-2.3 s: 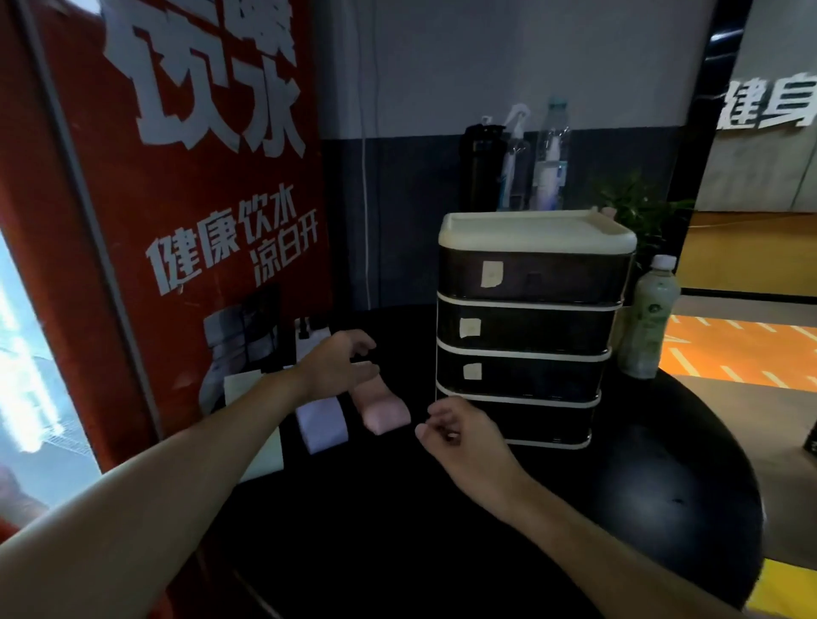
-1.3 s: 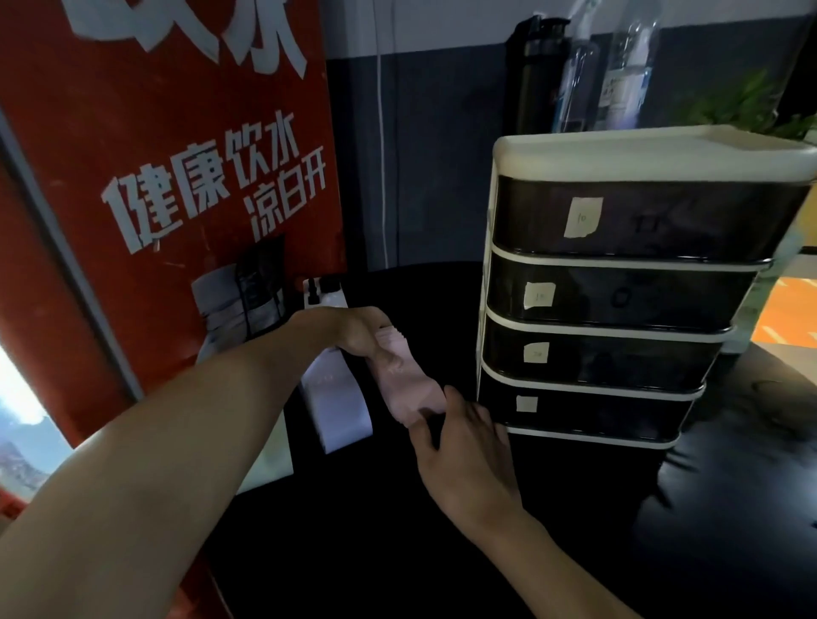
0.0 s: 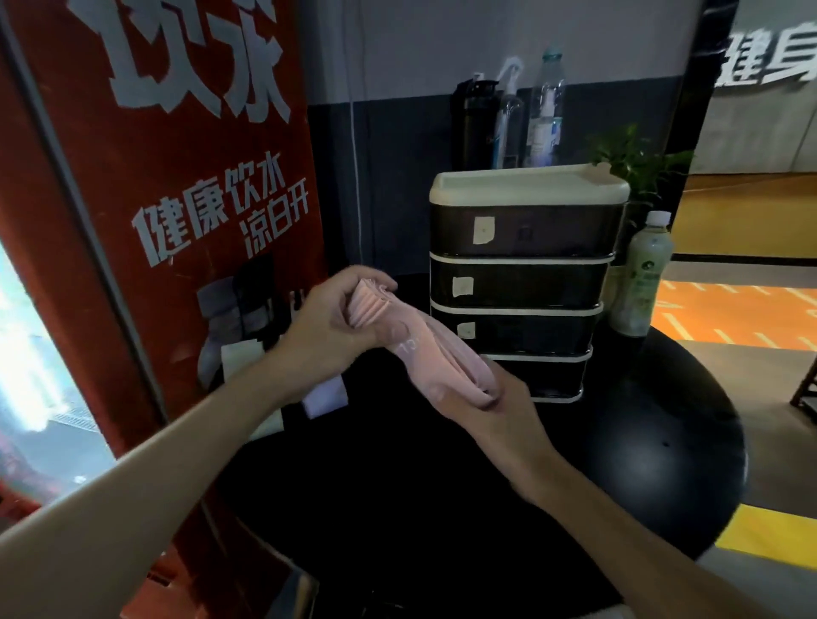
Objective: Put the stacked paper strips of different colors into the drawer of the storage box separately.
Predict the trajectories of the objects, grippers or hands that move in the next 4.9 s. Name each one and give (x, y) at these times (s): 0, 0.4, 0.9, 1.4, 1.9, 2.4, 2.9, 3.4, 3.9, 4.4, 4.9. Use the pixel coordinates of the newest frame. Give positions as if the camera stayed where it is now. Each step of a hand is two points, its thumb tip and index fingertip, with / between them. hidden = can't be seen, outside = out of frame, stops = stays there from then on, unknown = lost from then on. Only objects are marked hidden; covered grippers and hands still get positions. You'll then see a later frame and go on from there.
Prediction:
pink strip stack: (424, 345) (528, 457) (528, 467) (524, 467) (524, 479) (523, 478) (523, 478) (523, 478) (523, 478) (523, 478) (531, 481)
smoky plastic drawer with label: (516, 285) (516, 285) (516, 285) (516, 285) (516, 285) (516, 285) (519, 287) (524, 290) (529, 309) (533, 323) (533, 323)
left hand: (406, 331)/(397, 291) (490, 464)/(483, 420) (492, 482)/(490, 439) (481, 456)/(471, 423) (482, 461)/(479, 427) (470, 310)/(445, 272) (470, 304)/(470, 263) (471, 316)/(474, 274) (459, 331)/(454, 282) (441, 347)/(416, 303) (490, 460)/(479, 445)
right hand: (432, 393)/(437, 367) (557, 471)/(565, 462) (559, 492)/(545, 416) (558, 464)/(555, 442) (559, 464)/(550, 462) (575, 303)/(599, 276) (571, 308)/(589, 265) (585, 317)/(610, 270) (596, 356)/(625, 294) (607, 373)/(643, 316) (574, 472)/(574, 468)

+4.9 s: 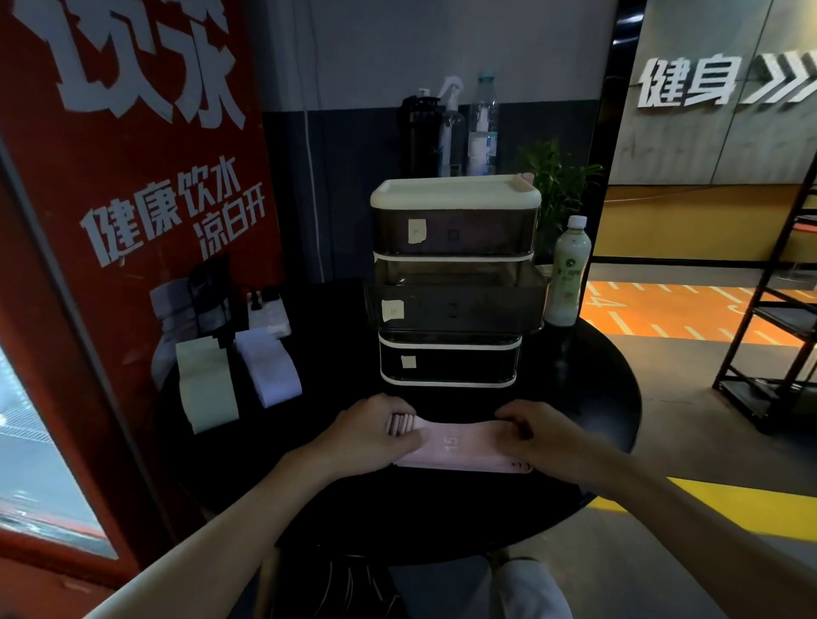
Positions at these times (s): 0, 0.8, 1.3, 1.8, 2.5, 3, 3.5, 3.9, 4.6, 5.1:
pink strip stack: (460, 445) (449, 441) (443, 447) (461, 243) (455, 278) (452, 274) (457, 269) (457, 269) hidden hidden
smoky plastic drawer with label: (456, 309) (456, 309) (456, 309) (456, 309) (456, 309) (456, 309) (456, 309) (453, 298) (452, 287) (453, 287)
left hand: (426, 431)/(419, 420) (419, 439)/(428, 408) (406, 450)/(406, 432) (416, 247)/(414, 221) (422, 286)/(417, 276) (432, 266)/(421, 251) (440, 291)/(443, 196) (439, 281)/(438, 196) (430, 281)/(426, 195) (431, 279)/(427, 195)
right hand: (498, 437)/(499, 435) (486, 449)/(468, 406) (482, 452)/(477, 439) (497, 255)/(496, 235) (477, 277)/(480, 269) (479, 302)/(497, 191) (480, 297)/(505, 189) (476, 291)/(508, 190) (475, 280)/(510, 198) (475, 282)/(512, 199)

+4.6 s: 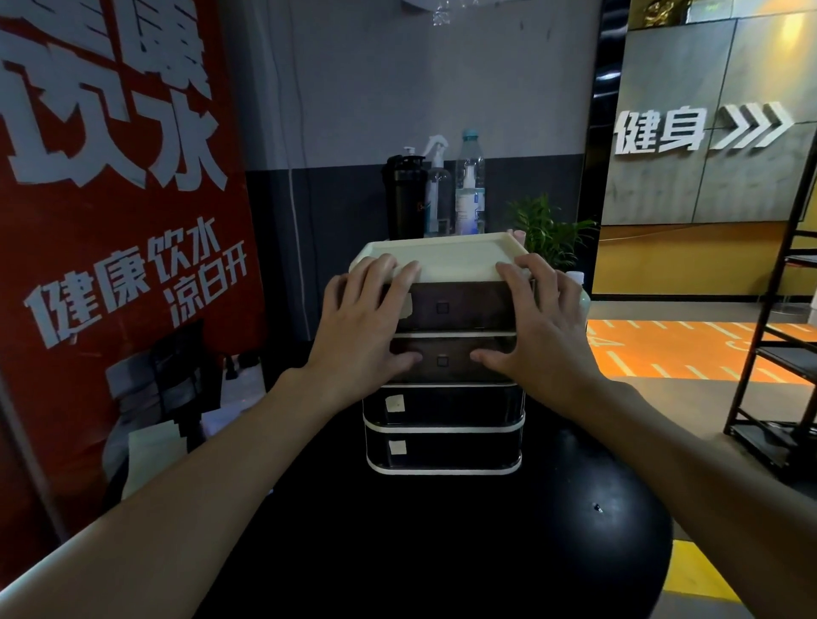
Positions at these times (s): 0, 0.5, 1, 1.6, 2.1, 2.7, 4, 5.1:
purple strip stack: (222, 419) (222, 419) (222, 419) (222, 419) (205, 464) (215, 471) (408, 553) (398, 545)
left hand: (419, 358)/(410, 265) (419, 356)/(411, 265) (275, 396)/(285, 369) (235, 433)/(234, 406) (236, 443)/(238, 414) (238, 473)/(258, 401) (392, 560)/(418, 482) (374, 565)/(372, 501)
right hand: (469, 357)/(503, 266) (470, 358)/(505, 267) (332, 425)/(334, 402) (238, 458)/(263, 482) (220, 459)/(268, 433) (286, 488)/(297, 455) (426, 568)/(410, 492) (427, 577)/(436, 497)

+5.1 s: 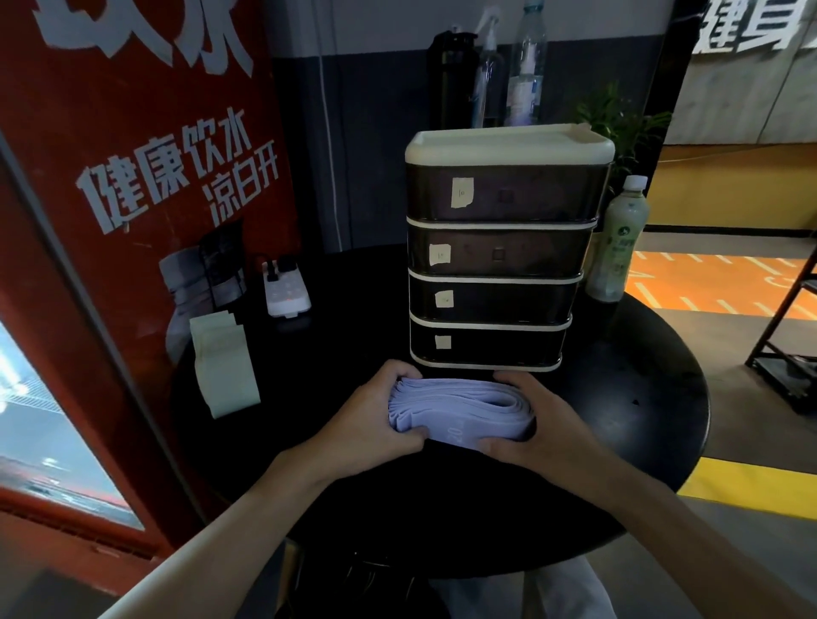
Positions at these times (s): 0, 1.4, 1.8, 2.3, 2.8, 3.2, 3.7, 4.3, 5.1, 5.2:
purple strip stack: (460, 411) (486, 432) (484, 426) (482, 433) (482, 433) (482, 433) (482, 433) (482, 433) (492, 435) (493, 435)
smoky plastic drawer with label: (493, 301) (493, 301) (493, 301) (493, 301) (493, 301) (476, 301) (454, 296) (463, 327) (472, 333) (472, 333)
white-framed storage box: (499, 249) (499, 249) (499, 249) (499, 249) (499, 249) (481, 250) (457, 247) stops
left hand: (428, 433)/(425, 382) (443, 451)/(438, 404) (444, 448)/(434, 389) (445, 460)/(422, 363) (440, 305)/(411, 268) (429, 301)/(417, 267) (402, 306)/(400, 265) (405, 337)/(404, 298) (488, 503)/(483, 385) (486, 504)/(484, 382)
right hand: (476, 445)/(485, 381) (518, 453)/(531, 418) (518, 452)/(526, 408) (541, 402)/(543, 347) (543, 310)/(578, 269) (519, 309)/(551, 260) (498, 304)/(519, 266) (522, 336)/(548, 288) (519, 479)/(508, 412) (510, 469)/(506, 412)

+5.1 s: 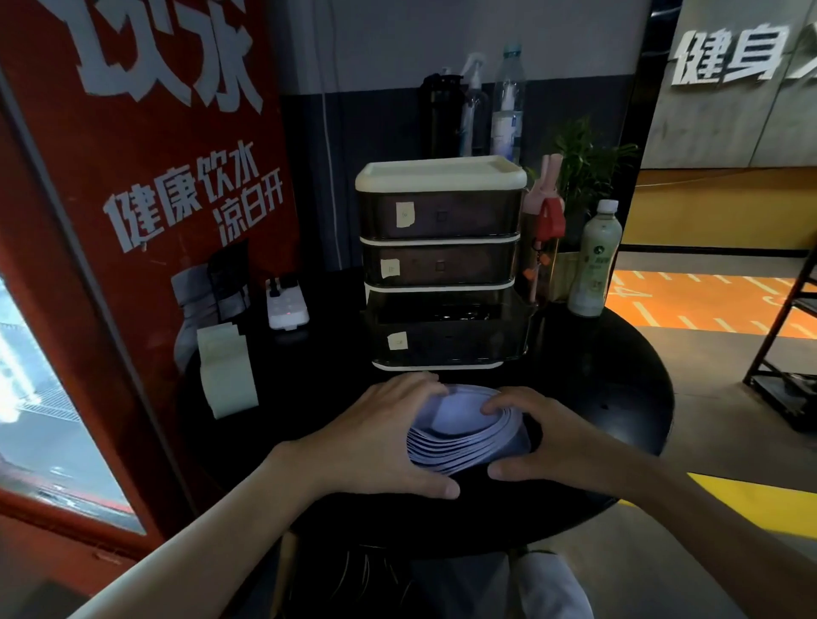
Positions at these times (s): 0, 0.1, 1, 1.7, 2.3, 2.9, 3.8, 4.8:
purple strip stack: (465, 431) (466, 432) (463, 434) (456, 428) (445, 297) (445, 299) (435, 295) (435, 295)
left hand: (457, 490)/(457, 386) (456, 492)/(458, 384) (437, 439)/(446, 410) (426, 440)/(427, 404) (407, 305)/(402, 265) (419, 314)/(411, 286) (410, 315)/(389, 270) (406, 325)/(369, 259)
right hand: (488, 471)/(480, 412) (481, 462)/(479, 411) (478, 451)/(474, 403) (480, 454)/(474, 392) (478, 312)/(478, 275) (467, 310)/(474, 284) (476, 331)/(506, 245) (466, 317)/(501, 251)

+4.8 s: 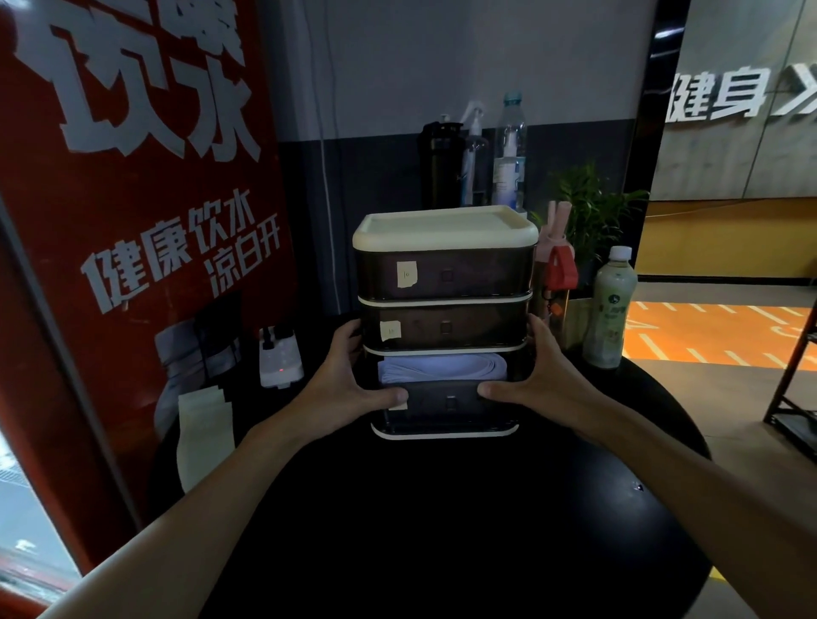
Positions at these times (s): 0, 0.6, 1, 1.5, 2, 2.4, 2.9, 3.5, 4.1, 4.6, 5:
pale green strip stack: (204, 437) (204, 437) (204, 437) (204, 437) (204, 437) (204, 437) (205, 439) (206, 439) (190, 442) (169, 439) (259, 448)
smoky plastic drawer with label: (446, 402) (444, 383) (444, 377) stops
left hand: (410, 398)/(368, 318) (406, 376)/(367, 324) (403, 369)/(369, 329) (404, 364)/(370, 329) (314, 399)/(320, 380) (196, 443)/(198, 425) (204, 413)/(189, 386) (206, 413)/(201, 397) (194, 419)/(204, 390) (162, 410)/(162, 370) (243, 455)/(228, 381)
right hand: (477, 387)/(513, 308) (473, 369)/(512, 320) (471, 364)/(513, 321) (469, 359)/(515, 325) (412, 399)/(439, 371) (237, 462)/(258, 435) (204, 427)/(222, 418) (193, 445)/(218, 437) (179, 456)/(206, 425) (170, 442)/(218, 390) (278, 467)/(279, 382)

